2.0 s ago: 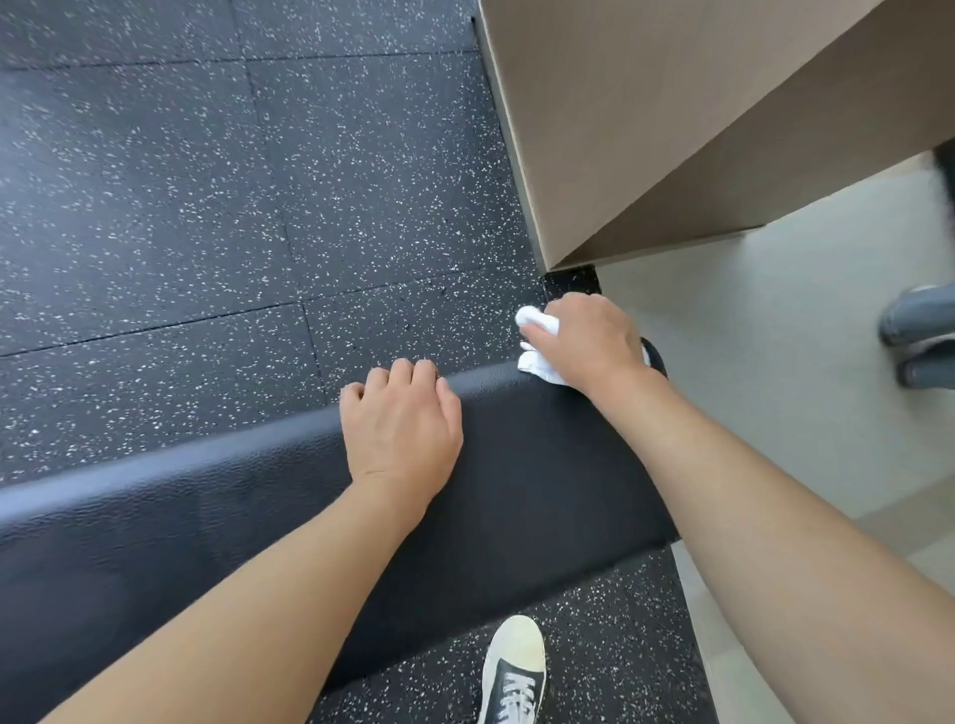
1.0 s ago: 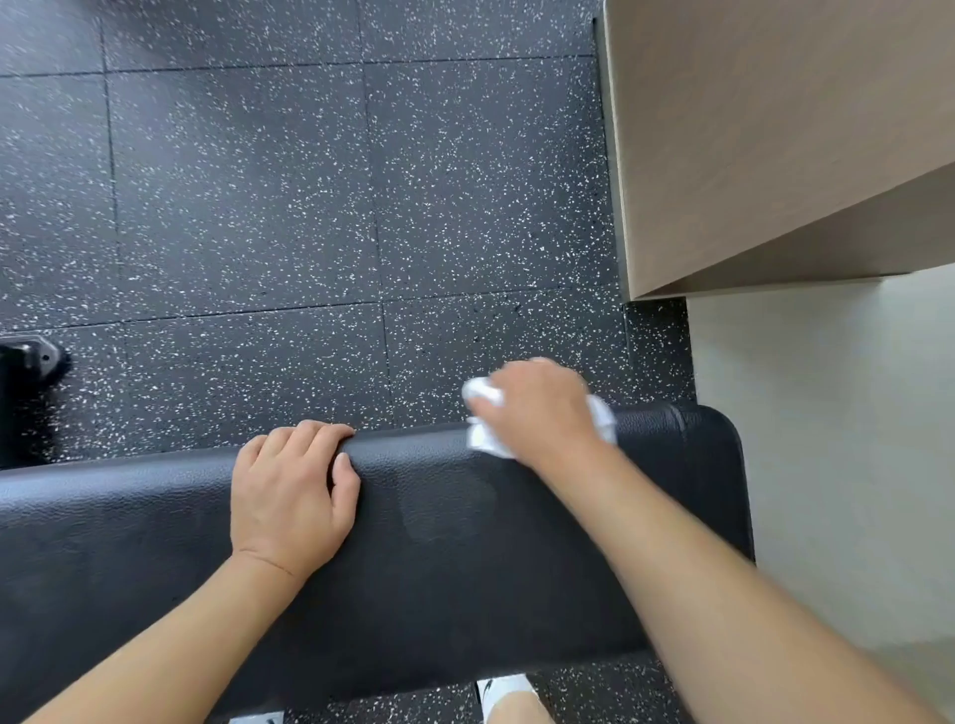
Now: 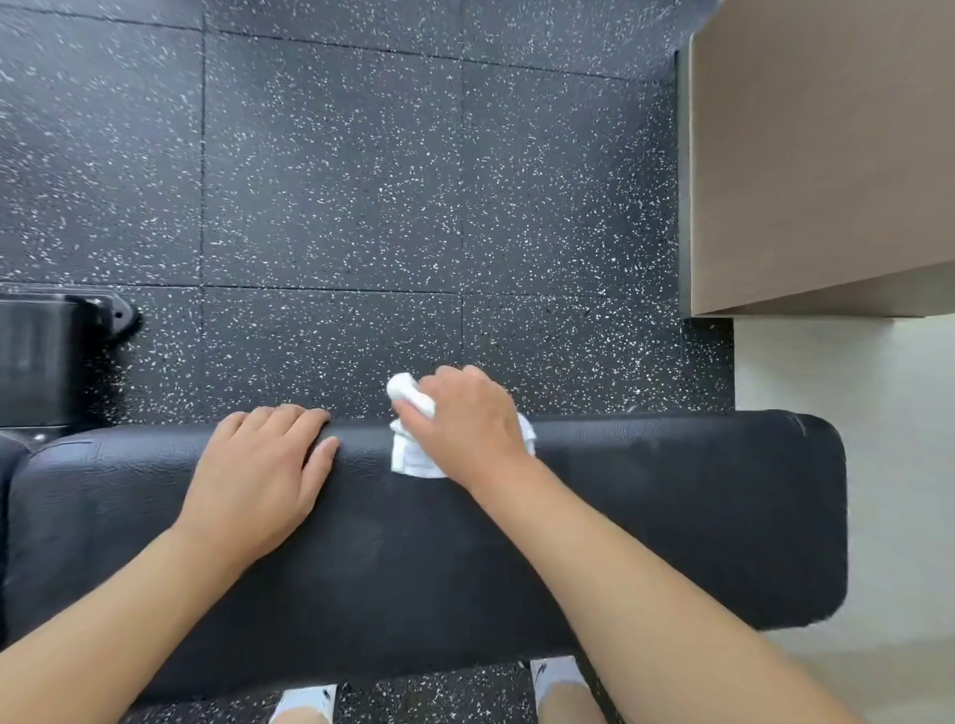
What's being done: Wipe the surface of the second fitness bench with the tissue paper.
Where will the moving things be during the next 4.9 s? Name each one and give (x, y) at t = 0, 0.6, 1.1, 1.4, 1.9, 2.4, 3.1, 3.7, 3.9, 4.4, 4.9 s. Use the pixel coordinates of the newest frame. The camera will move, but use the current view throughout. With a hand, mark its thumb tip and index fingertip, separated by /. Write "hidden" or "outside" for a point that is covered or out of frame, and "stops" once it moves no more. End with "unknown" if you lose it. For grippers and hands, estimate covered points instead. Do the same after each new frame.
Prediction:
white tissue paper: (436, 433) (292, 422) (359, 421) (117, 431) (302, 423) (470, 423) (814, 509) (843, 450) (796, 413) (855, 490) (863, 592)
left hand: (328, 438)/(311, 432) (231, 432)/(235, 447) (120, 439)/(150, 431) (41, 470)/(69, 434) (100, 466)/(124, 431) (400, 437)/(391, 445) (770, 436)/(734, 417) (784, 409)/(755, 432) (787, 411)/(756, 431) (793, 413)/(756, 415) (792, 412)/(743, 412)
right hand: (404, 394)/(432, 418) (254, 396)/(285, 415) (342, 380)/(369, 422) (61, 400)/(116, 419) (270, 384)/(306, 415) (444, 388)/(462, 395) (827, 494)/(829, 497) (861, 430)/(850, 446) (802, 383)/(820, 414) (859, 463)/(873, 499) (872, 578)/(874, 613)

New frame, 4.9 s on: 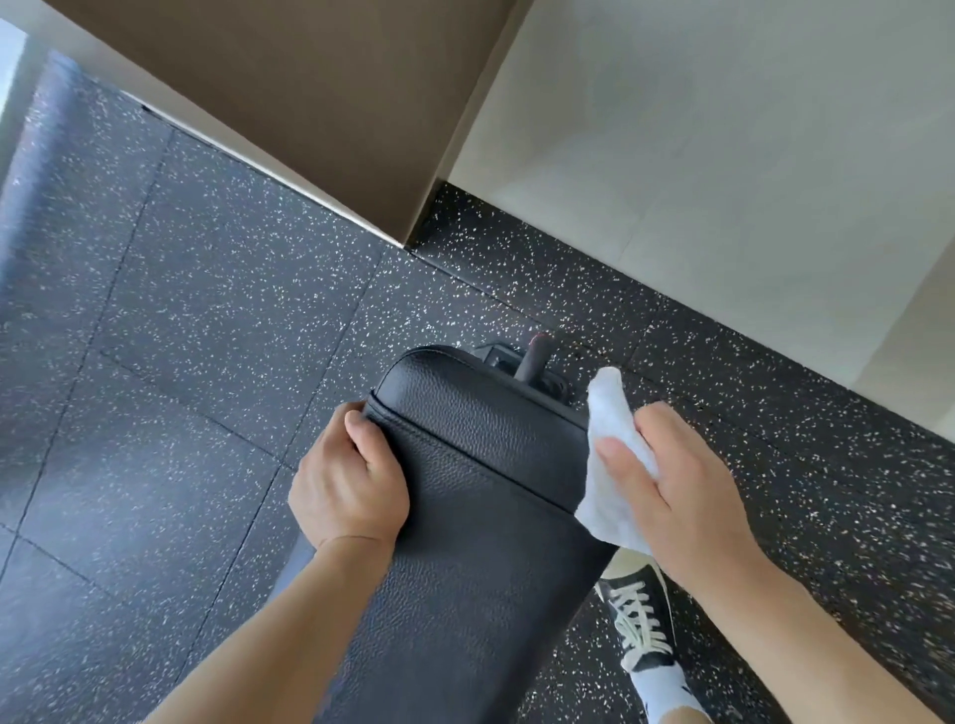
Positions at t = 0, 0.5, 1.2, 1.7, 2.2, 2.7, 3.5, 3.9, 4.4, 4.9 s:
white tissue paper: (615, 463) (594, 469) (521, 681) (582, 582) (546, 652) outside outside outside outside outside
left hand: (341, 421)/(368, 420) (338, 416)/(361, 446) (411, 672)/(409, 602) (409, 675)/(406, 609) (411, 674)/(405, 607) (408, 674)/(406, 612) (380, 710)/(391, 656) outside stops
right hand: (611, 434)/(651, 468) (596, 460)/(613, 471) (541, 664)/(547, 692) (606, 581)/(603, 580) (571, 642)/(570, 643) outside outside outside outside outside

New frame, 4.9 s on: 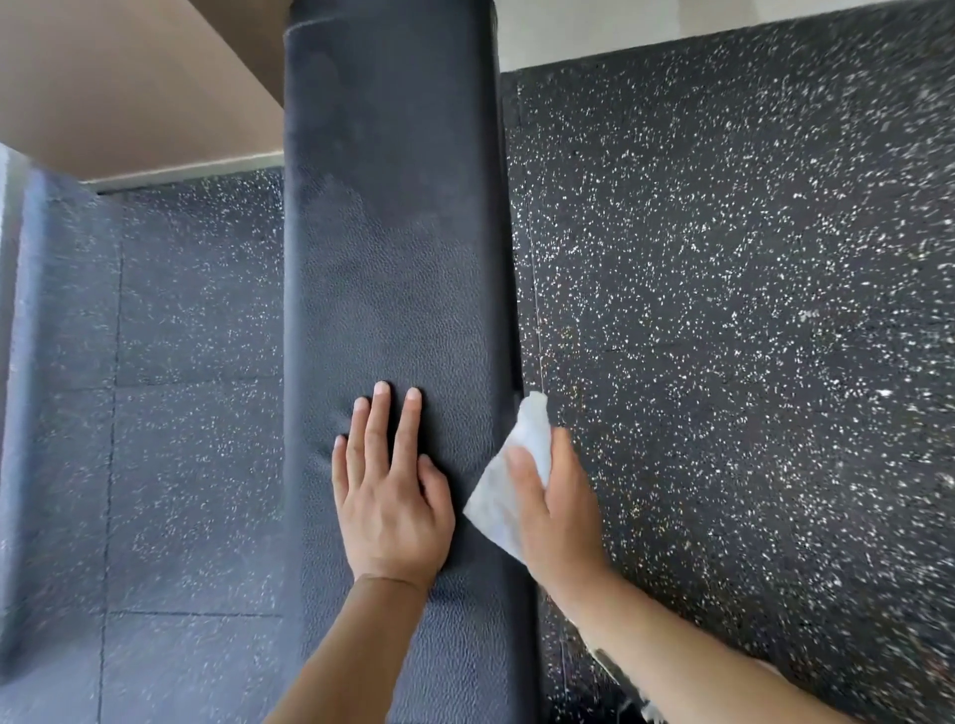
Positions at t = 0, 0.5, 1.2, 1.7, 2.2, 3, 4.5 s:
white tissue paper: (512, 478) (515, 563) outside (529, 672) (412, 514) (349, 547) hidden
left hand: (420, 459)/(407, 393) (412, 471)/(403, 411) (448, 708)/(418, 635) (451, 709)/(419, 639) (453, 708)/(419, 637) (463, 709)/(426, 637) unknown
right hand: (519, 443)/(535, 467) (520, 540)/(534, 552) (541, 708)/(545, 692) (528, 634)/(553, 653) (369, 517)/(378, 484) (343, 547)/(332, 530) unknown

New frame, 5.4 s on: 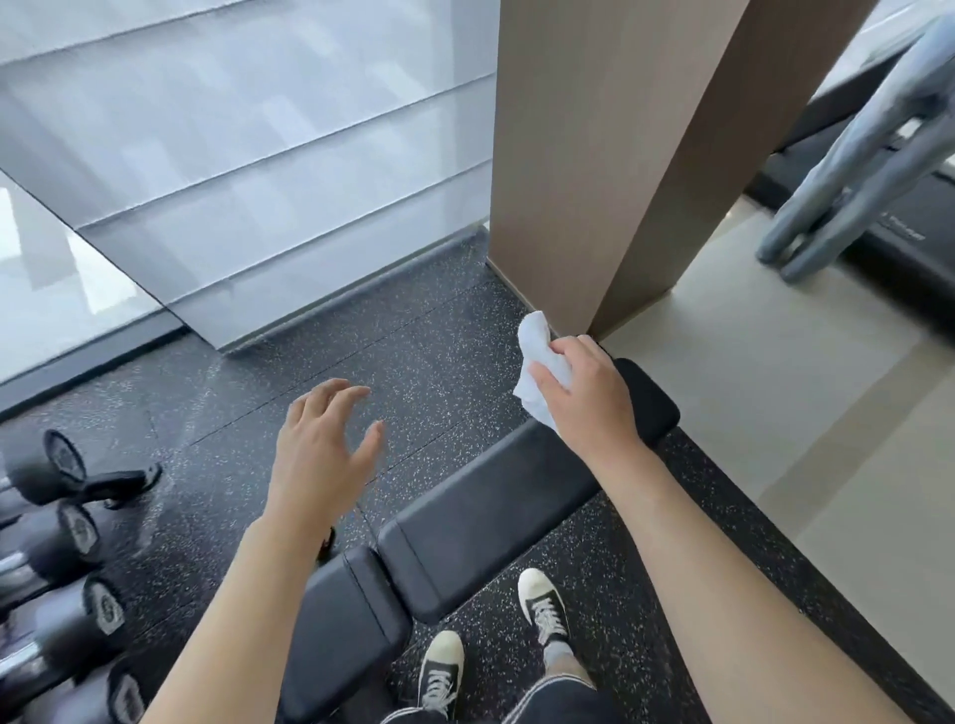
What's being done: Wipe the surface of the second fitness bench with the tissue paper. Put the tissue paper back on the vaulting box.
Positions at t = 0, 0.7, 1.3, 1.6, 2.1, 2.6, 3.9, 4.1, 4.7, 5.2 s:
white tissue paper: (542, 370) (464, 321) (315, 681) outside hidden hidden hidden hidden hidden hidden
left hand: (378, 424)/(365, 389) (326, 494)/(284, 468) outside unknown
right hand: (538, 362)/(548, 364) (452, 311)/(458, 299) (295, 695)/(302, 652) outside unknown

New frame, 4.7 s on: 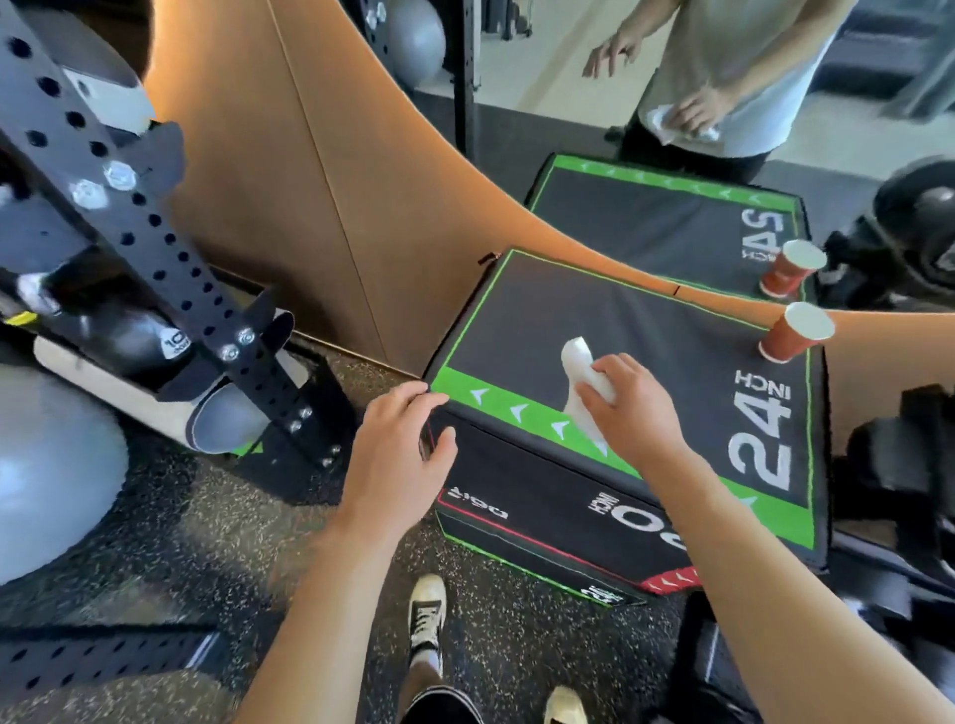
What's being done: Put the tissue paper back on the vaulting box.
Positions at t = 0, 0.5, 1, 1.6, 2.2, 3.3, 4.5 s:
white tissue paper: (588, 391) (568, 385) (579, 403) (585, 401) (586, 403) (567, 355) (541, 283)
left hand: (445, 431)/(442, 402) (477, 369)/(484, 351) (538, 381)/(541, 365) (572, 375)/(562, 368) (570, 378)/(570, 362) (562, 386)/(570, 367) (515, 302)/(534, 289)
right hand: (583, 386)/(591, 376) (566, 375)/(579, 372) (607, 389)/(612, 386) (609, 407)/(616, 399) (596, 394)/(590, 368) (589, 381)/(583, 360) (553, 307)/(556, 286)

